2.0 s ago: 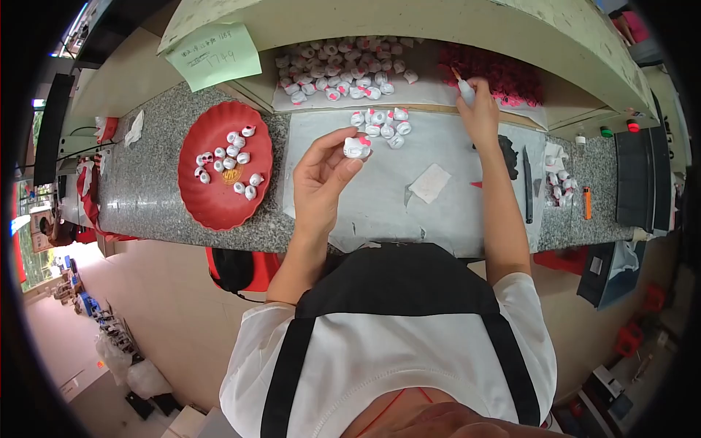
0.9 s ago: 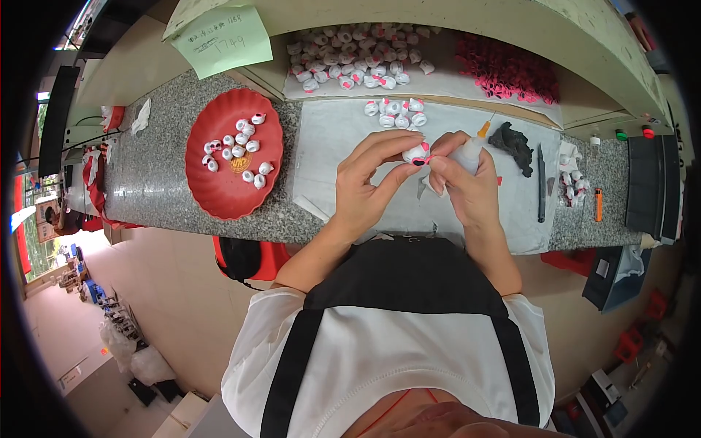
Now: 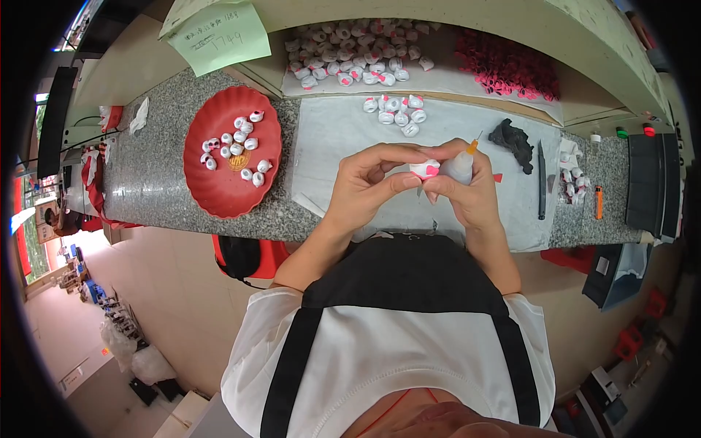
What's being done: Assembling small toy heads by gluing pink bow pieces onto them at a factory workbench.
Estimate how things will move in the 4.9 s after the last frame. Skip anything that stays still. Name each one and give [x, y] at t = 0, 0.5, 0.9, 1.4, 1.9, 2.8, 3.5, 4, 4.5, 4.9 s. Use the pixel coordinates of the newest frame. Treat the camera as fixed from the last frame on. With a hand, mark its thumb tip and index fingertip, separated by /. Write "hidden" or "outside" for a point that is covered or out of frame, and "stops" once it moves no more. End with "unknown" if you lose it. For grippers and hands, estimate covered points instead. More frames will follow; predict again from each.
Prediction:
white toy head with pink bow: [424, 169] [419, 170] [423, 168] [414, 181] [399, 166] [404, 163] [402, 163] [399, 157] [265, 139] [262, 138]
left hand: [414, 182]/[419, 158] [409, 185]/[416, 160] [414, 181]/[418, 156] [413, 192]/[414, 165] [401, 176]/[401, 155] unknown
right hand: [427, 184]/[427, 155] [426, 188]/[422, 158] [429, 181]/[424, 153] [429, 192]/[420, 166] [417, 176]/[409, 152] [418, 172]/[411, 150] [417, 173]/[409, 150] [417, 173]/[410, 143] [442, 160]/[433, 157] [436, 169]/[428, 167]

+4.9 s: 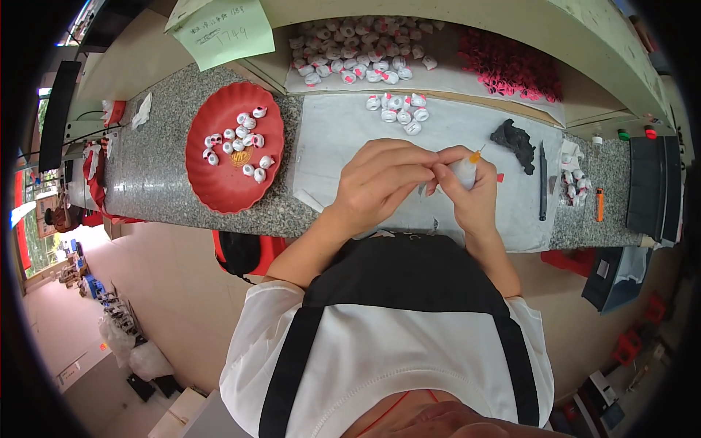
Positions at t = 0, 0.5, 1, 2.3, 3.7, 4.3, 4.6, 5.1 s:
glue bottle with orange nozzle: [464, 173] [465, 174] [493, 151] [492, 195] [485, 201] [504, 166] [476, 87] [473, 95]
white toy head with pink bow: [413, 128] [413, 128] hidden [417, 144] [425, 154] [394, 131] [364, 121] [367, 117]
left hand: [416, 170]/[420, 165] [412, 167]/[409, 169] [416, 135]/[422, 124] [417, 161]/[410, 126] [424, 171]/[422, 138] [396, 148]/[390, 115] [372, 138]/[361, 106] [371, 132]/[362, 103]
right hand: [437, 166]/[429, 164] [433, 169]/[429, 164] [495, 164]/[488, 135] [472, 216]/[515, 188] [459, 215]/[509, 196] [483, 172]/[519, 158] [473, 98]/[480, 82] [477, 101]/[476, 85]

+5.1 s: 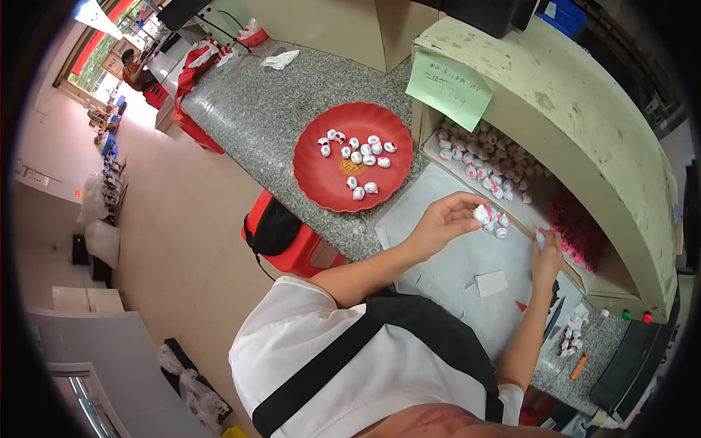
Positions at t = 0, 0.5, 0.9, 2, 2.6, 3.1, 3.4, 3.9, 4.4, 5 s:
glue bottle with orange nozzle: [540, 239] [556, 269] [532, 280] [519, 282] [520, 284] [519, 285] [519, 284] [519, 284] [515, 293] [509, 296]
white toy head with pink bow: [482, 214] [484, 225] [512, 239] [529, 267] [526, 270] [525, 267] [522, 268] [521, 264] [517, 246] [515, 251]
small pink and black toy piece: hidden [543, 248] [506, 262] hidden hidden hidden hidden [492, 272] hidden hidden
small white tissue: [491, 284] [491, 284] [491, 284] hidden hidden hidden hidden hidden [498, 281] [507, 260]
left hand: [478, 225]/[485, 202] [486, 233]/[495, 209] [488, 253]/[500, 230] [490, 272]/[504, 258] [489, 276]/[503, 263] [490, 274]/[502, 258] [487, 275]/[498, 261] [487, 266]/[494, 255] [487, 258]/[496, 239] [488, 260]/[495, 242]
right hand: [540, 245]/[546, 233] [542, 255]/[545, 253] [514, 268]/[519, 266] [495, 276]/[507, 258] [497, 281]/[505, 263] [497, 278]/[506, 260] [495, 280]/[502, 262] [497, 277]/[501, 258] [501, 286]/[507, 276] [499, 273]/[509, 268]

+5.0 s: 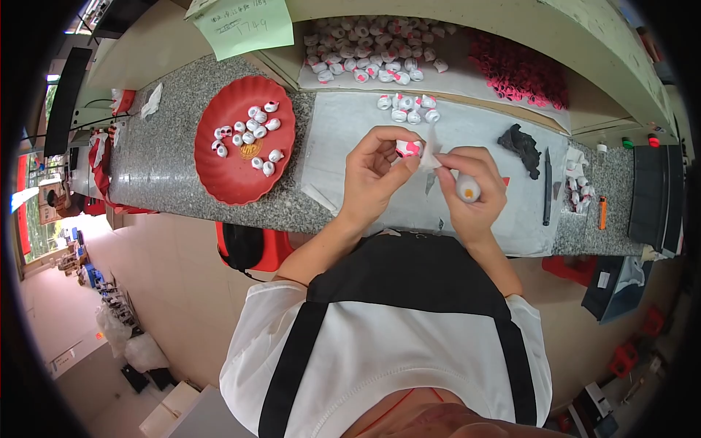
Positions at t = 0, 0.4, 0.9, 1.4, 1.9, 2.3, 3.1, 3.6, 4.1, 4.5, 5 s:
glue bottle with orange nozzle: [468, 188] [440, 198] [500, 167] [462, 150] [459, 149] [457, 149] [455, 154] [456, 152] [455, 144] [450, 144] [439, 150]
white toy head with pink bow: [409, 148] [407, 150] [401, 141] [309, 148] [243, 158] stops
small white tissue: [430, 153] [423, 153] [440, 127] stops
left hand: [416, 161]/[412, 138] [409, 169]/[414, 142] [407, 152]/[405, 131] [338, 153]/[331, 134] [458, 212]/[462, 197] [454, 212]/[457, 199] [451, 214]/[456, 203] [455, 212]/[458, 202] [446, 209]/[460, 205] stops
right hand: [441, 167]/[446, 157] [435, 169]/[432, 160] [479, 163]/[484, 141] [434, 168]/[457, 108] [437, 166]/[471, 99] [434, 168]/[470, 101] [436, 171]/[470, 107] [435, 174]/[475, 107] [439, 154]/[483, 104] [446, 156]/[472, 104] [449, 157]/[458, 106]

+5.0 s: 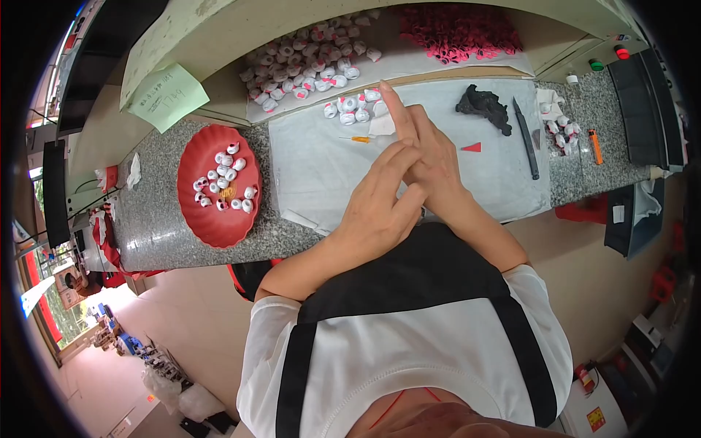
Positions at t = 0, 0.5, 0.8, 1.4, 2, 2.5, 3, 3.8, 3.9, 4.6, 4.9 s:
glue bottle with orange nozzle: [384, 142] [382, 148] [383, 144] [392, 134] [385, 136] [436, 123] [437, 127] [454, 198] stops
white toy head with pink bow: [347, 118] [347, 118] [347, 118] [347, 118] [347, 118] [347, 118] [357, 127] [371, 153] [373, 153] [375, 157] [380, 157]
left hand: [408, 197]/[422, 189] [402, 197]/[410, 186] [410, 200]/[417, 196] [417, 210]/[417, 205] [427, 212]/[431, 202] [357, 138]/[349, 130] [365, 139]/[354, 124] [379, 172]/[363, 135] [380, 172]/[363, 134] [382, 175]/[368, 138] [388, 177]/[375, 140]
right hand: [401, 144]/[387, 92] [399, 148]/[377, 102] [401, 144]/[381, 99] [410, 135]/[388, 90] [407, 138]/[381, 94] [425, 136]/[431, 109] [439, 142]/[435, 109] [434, 229]/[478, 180] stops

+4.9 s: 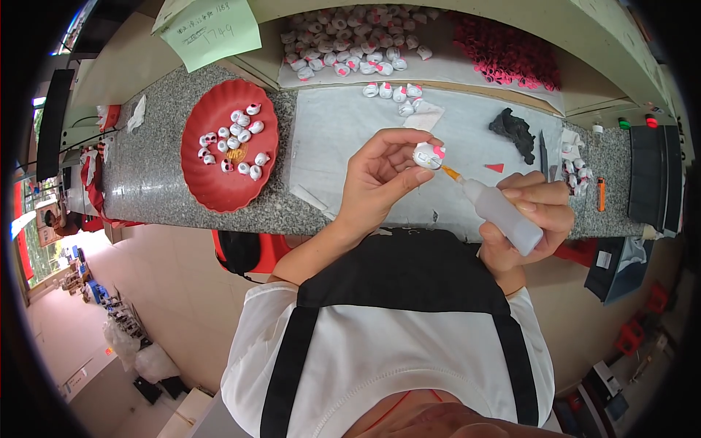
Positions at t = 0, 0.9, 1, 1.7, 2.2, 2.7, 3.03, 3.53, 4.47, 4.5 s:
glue bottle with orange nozzle: [502, 214] [502, 211] [517, 201] [489, 76] [502, 141] [480, 163] [481, 160] [466, 167] stops
white toy head with pink bow: [428, 155] [429, 155] [417, 146] [412, 138] [408, 134] [418, 144] [424, 150] [425, 161] [429, 175] [430, 174]
small pink and black toy piece: hidden hidden hidden hidden [460, 133] [426, 163] [428, 159] [423, 170] hidden hidden
right hand: [476, 238]/[525, 205] [469, 220]/[523, 201] [487, 212]/[538, 194] [491, 81]/[498, 73] [463, 137]/[467, 127] [438, 172]/[445, 160] [440, 162]/[445, 155] [424, 181]/[428, 146] [425, 193]/[424, 165] [425, 194]/[423, 165]

